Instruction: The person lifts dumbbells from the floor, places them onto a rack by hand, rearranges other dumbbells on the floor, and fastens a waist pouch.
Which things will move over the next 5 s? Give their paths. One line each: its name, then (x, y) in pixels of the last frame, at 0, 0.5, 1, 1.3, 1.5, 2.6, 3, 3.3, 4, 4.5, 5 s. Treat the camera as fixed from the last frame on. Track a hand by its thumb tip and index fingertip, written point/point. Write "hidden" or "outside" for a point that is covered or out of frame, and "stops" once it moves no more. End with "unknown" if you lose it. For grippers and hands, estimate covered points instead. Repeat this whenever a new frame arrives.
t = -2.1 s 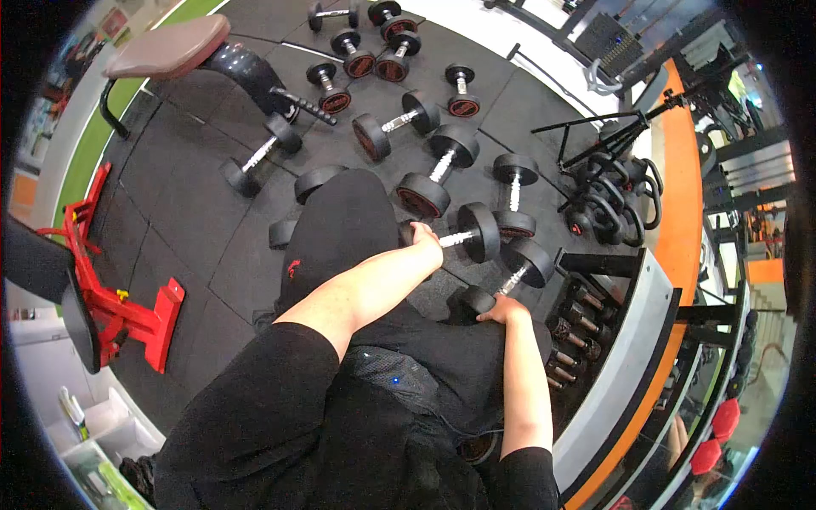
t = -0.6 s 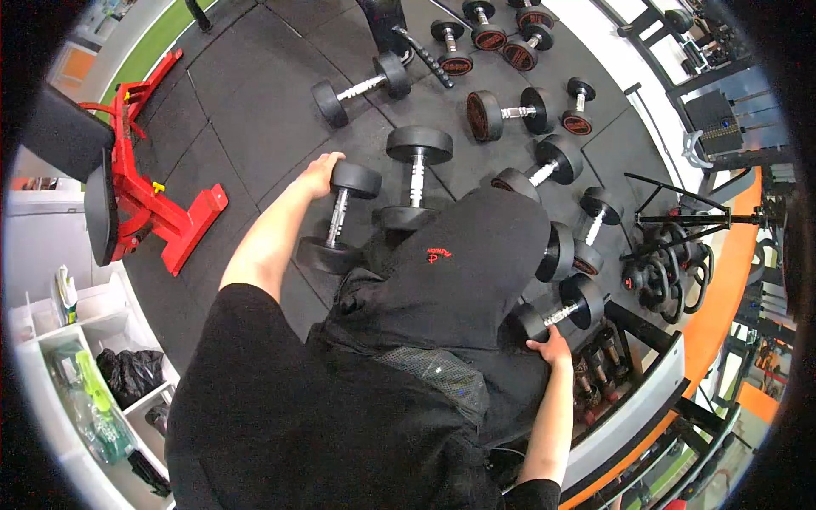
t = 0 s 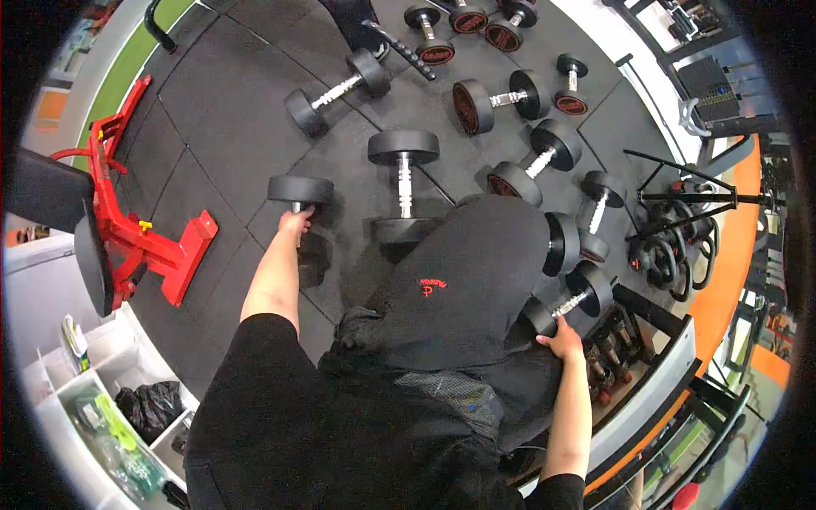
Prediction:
black 17.5 kg dumbbell with orange label: (297, 229) (298, 232) (317, 243) (315, 267) (306, 287) (289, 331) (290, 327) (287, 326) (287, 330) stops
left hand: (314, 208)/(305, 216) (314, 208)/(307, 212) (331, 220)/(322, 209) (324, 247)/(320, 237) (315, 276)/(310, 266) (247, 320)/(231, 298) (296, 333)/(286, 309) stops

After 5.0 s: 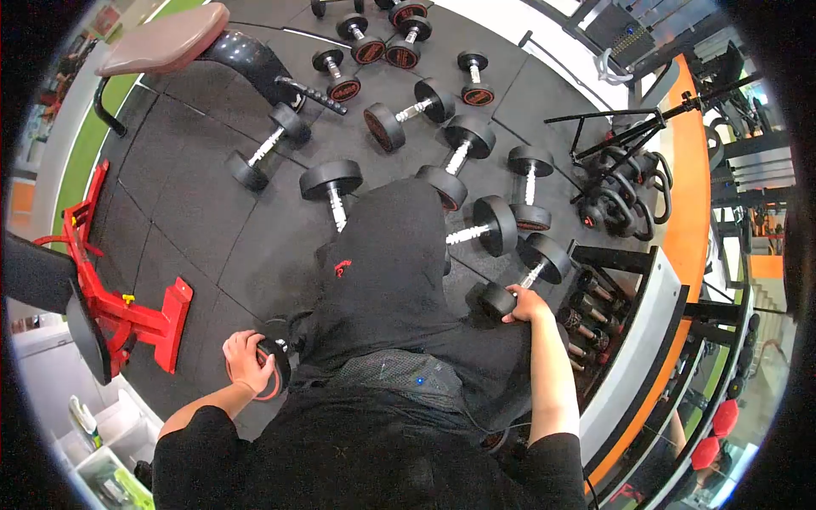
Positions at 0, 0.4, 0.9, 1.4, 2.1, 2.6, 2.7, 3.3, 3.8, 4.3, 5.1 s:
right hand: (504, 322)/(508, 287) (504, 321)/(508, 287) (505, 321)/(508, 287) (502, 315)/(510, 286) (492, 304)/(506, 281) (482, 310)/(504, 279) stops

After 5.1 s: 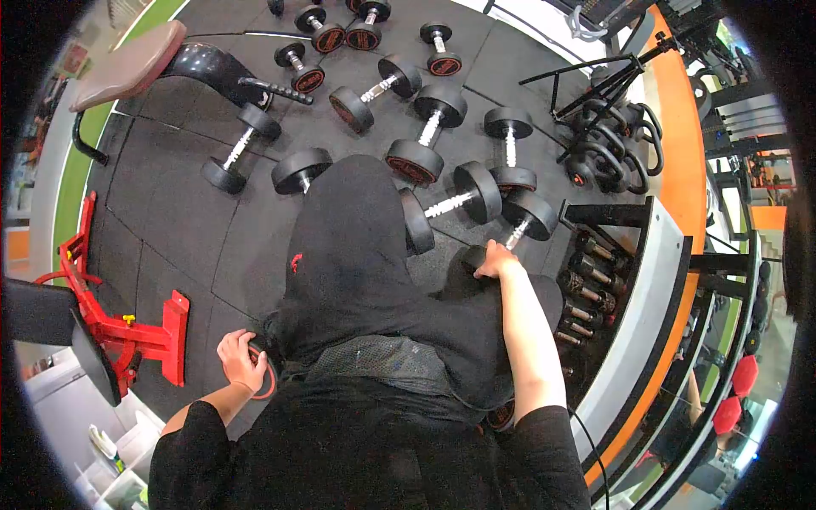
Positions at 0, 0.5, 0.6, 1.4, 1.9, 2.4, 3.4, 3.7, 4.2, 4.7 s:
right hand: (475, 278)/(492, 248) (473, 275)/(491, 248) (473, 276)/(491, 248) (473, 275)/(490, 247) (474, 274)/(491, 246) (475, 276)/(488, 245) (475, 242)/(498, 231) (472, 249)/(490, 235) (469, 262)/(486, 243) (468, 268)/(480, 243)

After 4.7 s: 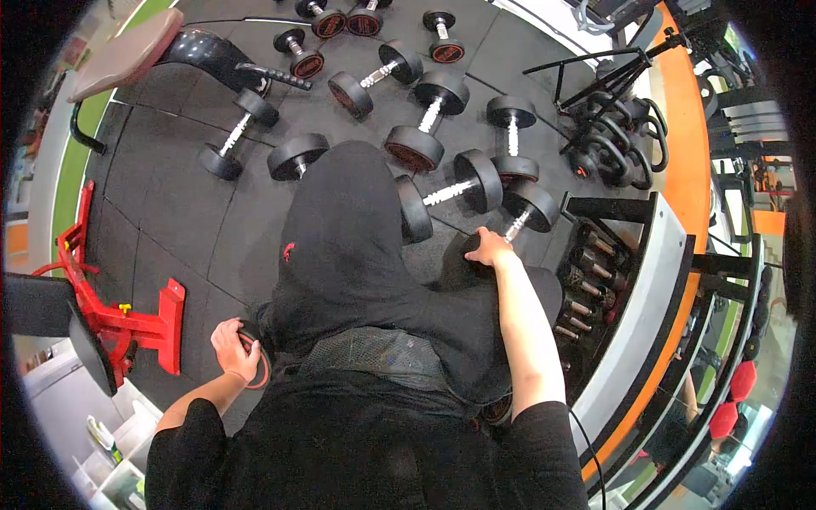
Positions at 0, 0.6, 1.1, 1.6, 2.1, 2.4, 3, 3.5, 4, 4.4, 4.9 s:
black 17.5 kg dumbbell with orange label: (252, 349) (251, 350) (252, 349) (252, 350) (252, 350) (252, 350) (249, 343) (247, 341) (251, 320) (240, 334) (241, 346)

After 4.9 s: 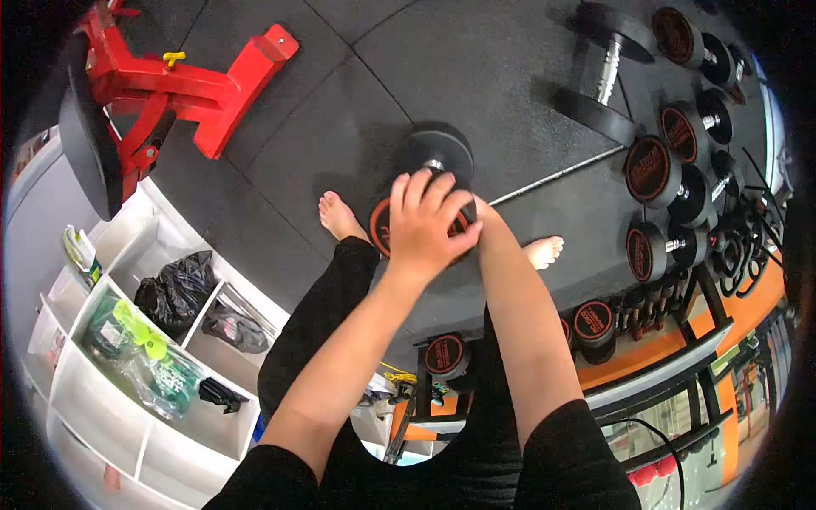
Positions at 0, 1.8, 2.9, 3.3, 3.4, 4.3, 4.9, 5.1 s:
black 17.5 kg dumbbell with orange label: (427, 194) (481, 308) (614, 410) (627, 406) (633, 409) (644, 409) (678, 396) (690, 387)
left hand: (473, 224)/(467, 199) (489, 325)/(492, 296) (609, 402)/(608, 396) (623, 413)/(628, 403) (637, 419)/(646, 405) (645, 432)/(669, 393) (715, 375)/(699, 357) (697, 398)/(702, 364)
right hand: (434, 194)/(413, 191) (522, 283)/(519, 261) (629, 414)/(626, 418) (635, 399)/(633, 401) (637, 398)/(635, 400) (637, 395)/(638, 397) (675, 391)/(672, 386) (693, 378)/(691, 375)

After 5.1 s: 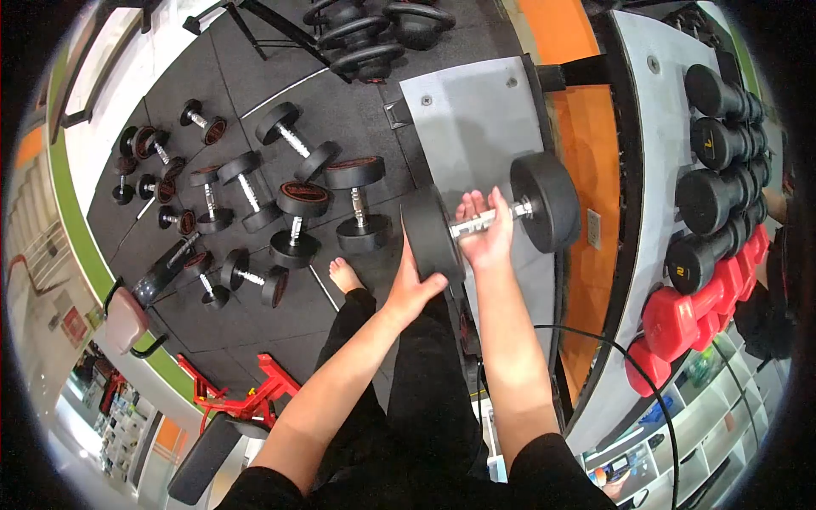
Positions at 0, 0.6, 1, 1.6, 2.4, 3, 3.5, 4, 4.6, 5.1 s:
black 17.5 kg dumbbell with orange label: (488, 221) (441, 134) (475, 176) (484, 143) (475, 108) (473, 104) (477, 107) (483, 126) (475, 120) (481, 119)
left hand: (438, 267)/(416, 221) (383, 124)/(361, 117) (445, 200)/(390, 159) (418, 135)/(385, 122) (373, 89)/(420, 98) (378, 103)/(422, 109) (373, 111)/(417, 110) (377, 122)/(405, 119) (393, 107)/(423, 117) (380, 120)/(424, 122)
right hand: (494, 190)/(487, 197) (452, 101)/(456, 112) (486, 150)/(495, 166) (500, 115)/(508, 132) (494, 87)/(497, 98) (492, 82)/(489, 85) (493, 75)/(495, 93) (503, 91)/(504, 111) (500, 88)/(500, 105) (509, 104)/(483, 116)

